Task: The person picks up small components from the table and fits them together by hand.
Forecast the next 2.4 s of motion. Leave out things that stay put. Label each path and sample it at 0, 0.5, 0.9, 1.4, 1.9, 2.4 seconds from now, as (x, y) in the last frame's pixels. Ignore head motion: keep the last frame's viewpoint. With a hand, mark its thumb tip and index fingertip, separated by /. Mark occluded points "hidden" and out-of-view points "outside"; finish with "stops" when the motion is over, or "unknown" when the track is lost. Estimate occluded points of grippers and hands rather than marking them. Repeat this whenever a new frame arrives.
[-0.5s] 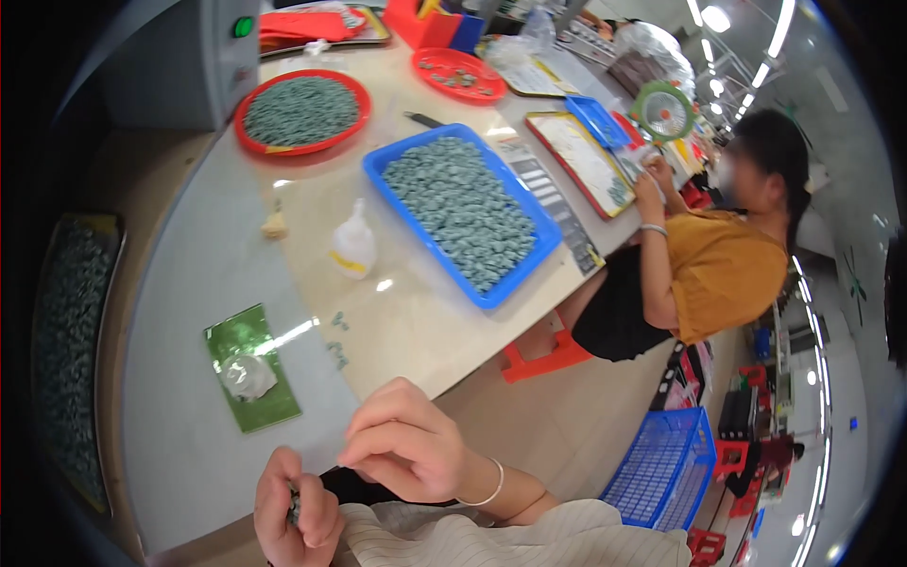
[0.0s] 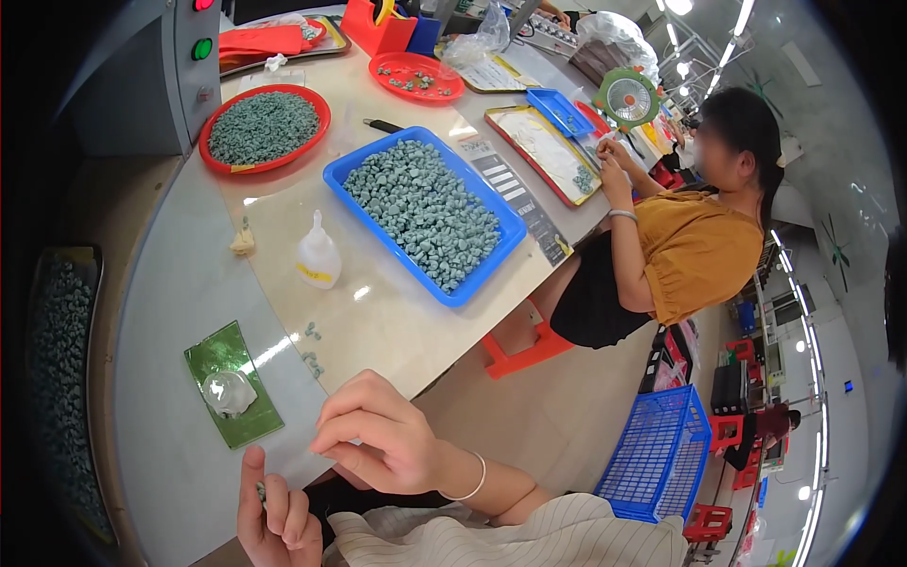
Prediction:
tiny teal plastic piece: hidden hidden (268, 383) (244, 381) (286, 484) (303, 502)
small teal and black component: hidden hidden hidden (275, 513) (272, 515) (307, 511)
handful of teal components: (262, 493) (268, 515) (274, 534) (256, 525) (247, 535) (278, 542)
left hand: (238, 479)/(254, 479) (237, 531)/(261, 533) (283, 520)/(309, 532) (273, 521)/(273, 497) (278, 528)/(256, 517) (312, 517)/(287, 520)
right hand: (325, 447)/(322, 442) (306, 432)/(298, 427) (280, 377)/(272, 374) (256, 371)/(245, 372) (284, 474)/(269, 475) (309, 498)/(291, 499)

